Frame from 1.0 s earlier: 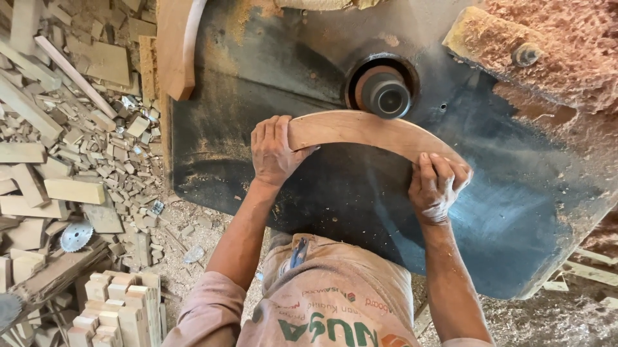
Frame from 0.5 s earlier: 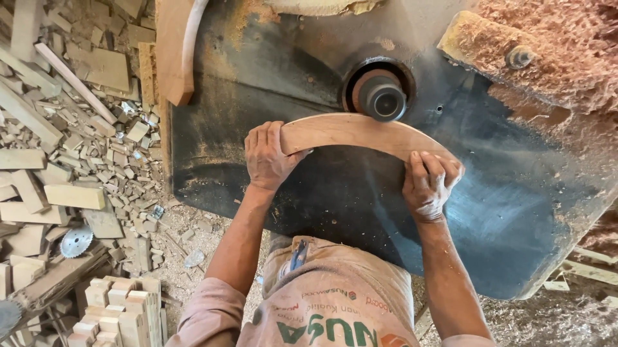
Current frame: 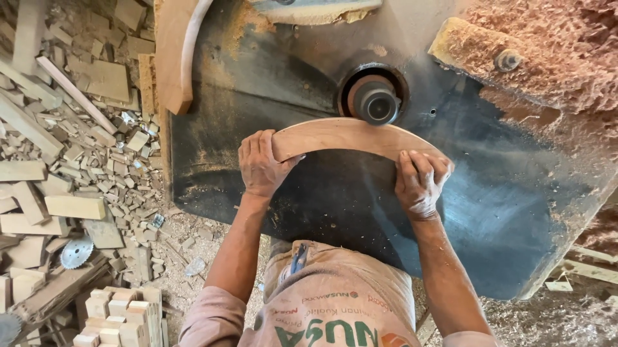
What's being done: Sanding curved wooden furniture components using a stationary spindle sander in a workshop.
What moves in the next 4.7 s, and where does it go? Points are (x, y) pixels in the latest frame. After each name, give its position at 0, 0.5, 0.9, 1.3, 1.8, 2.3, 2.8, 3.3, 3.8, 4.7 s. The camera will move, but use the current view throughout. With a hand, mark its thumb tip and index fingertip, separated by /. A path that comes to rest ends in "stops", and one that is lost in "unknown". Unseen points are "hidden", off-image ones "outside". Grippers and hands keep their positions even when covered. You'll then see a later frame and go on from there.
curved wooden piece: (359, 135) (352, 134) (349, 134) (345, 133) (338, 133) (332, 133) (325, 133) (321, 131) (318, 132) (312, 132)
left hand: (304, 154)/(273, 133) (299, 158)/(267, 137) (293, 158)/(264, 137) (289, 159)/(260, 139) (283, 161)/(254, 141) (280, 162)/(248, 146) (277, 164)/(245, 147) (272, 165)/(241, 148) (272, 165)/(239, 150) (268, 166)/(235, 151)
right hand: (399, 159)/(401, 153) (394, 155)/(394, 150) (394, 155)/(392, 150) (392, 156)/(389, 148) (388, 154)/(383, 146) (381, 152)/(375, 146) (377, 152)/(369, 144) (372, 152)/(365, 145) (369, 150)/(360, 143) (362, 152)/(355, 141)

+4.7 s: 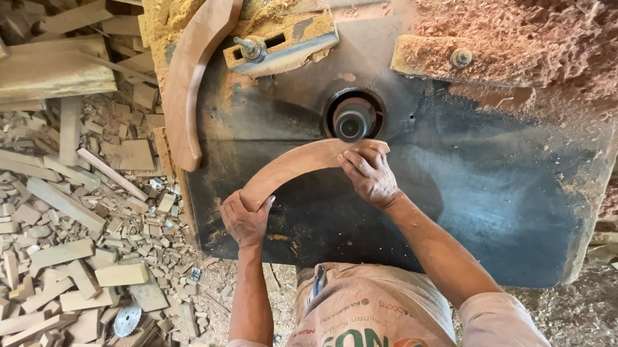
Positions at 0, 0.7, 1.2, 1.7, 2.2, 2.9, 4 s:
curved wooden piece: (302, 160) (299, 159) (297, 161) (295, 162) (292, 164) (289, 165) (283, 167)
left hand: (273, 198)/(241, 191) (272, 200)/(239, 194) (270, 202)/(237, 197) (269, 203)/(237, 199) (268, 205)/(235, 201) (266, 208)/(233, 205) (264, 210)/(230, 208)
right hand: (347, 167)/(339, 159) (345, 165)/(335, 159) (342, 165)/(334, 160) (339, 164)/(332, 161) (336, 164)/(329, 162) (331, 167)/(324, 163) (323, 168)/(318, 164)

